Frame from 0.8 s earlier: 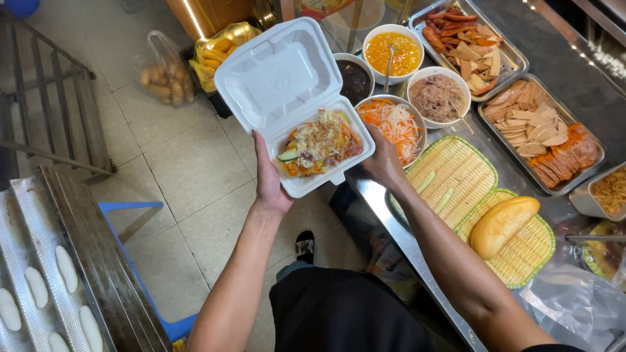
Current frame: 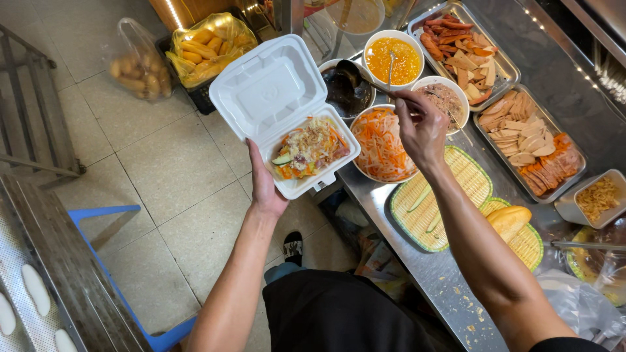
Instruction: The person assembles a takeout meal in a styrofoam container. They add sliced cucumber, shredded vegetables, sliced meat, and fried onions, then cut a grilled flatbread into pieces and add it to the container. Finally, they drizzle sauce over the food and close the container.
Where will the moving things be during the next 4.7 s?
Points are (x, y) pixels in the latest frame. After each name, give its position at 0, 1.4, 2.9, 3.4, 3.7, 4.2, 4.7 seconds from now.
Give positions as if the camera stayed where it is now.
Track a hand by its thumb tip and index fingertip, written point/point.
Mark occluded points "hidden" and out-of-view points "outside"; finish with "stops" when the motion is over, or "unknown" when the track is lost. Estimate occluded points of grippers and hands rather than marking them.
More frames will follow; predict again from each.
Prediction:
white styrofoam clamshell container with food: (285, 117) (305, 122) (297, 126) (397, 148) (481, 212) (571, 335) (582, 351)
sauce ladle with dark brown handle: (372, 84) (411, 136) (387, 112) (377, 115) (371, 117) stops
left hand: (247, 140)/(281, 125) (272, 152)/(295, 126) (256, 159)/(289, 136) (345, 140)/(381, 148) (442, 187)/(468, 202) (545, 307)/(556, 327) (566, 326)/(566, 343)
right hand: (397, 101)/(397, 92) (509, 165)/(495, 162) (412, 142)/(411, 132) (408, 171)/(407, 166) (496, 268)/(488, 265) outside outside

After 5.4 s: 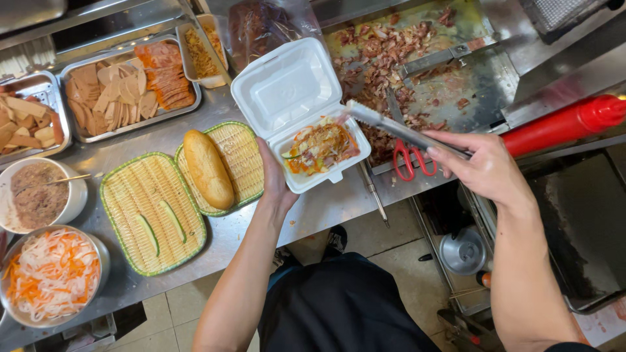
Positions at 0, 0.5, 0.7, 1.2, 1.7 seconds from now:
white styrofoam clamshell container with food: (301, 117) (300, 118) (296, 119) (303, 117) (316, 118)
metal tongs: (406, 133) (381, 157) (369, 177) (402, 160) (437, 111)
left hand: (258, 138)/(298, 125) (253, 142)/(298, 128) (251, 141)/(296, 128) (257, 138)/(302, 126) (272, 137)/(312, 127)
right hand: (431, 154)/(426, 133) (410, 171)/(406, 146) (401, 184)/(395, 160) (423, 176)/(421, 148) (444, 128)/(454, 112)

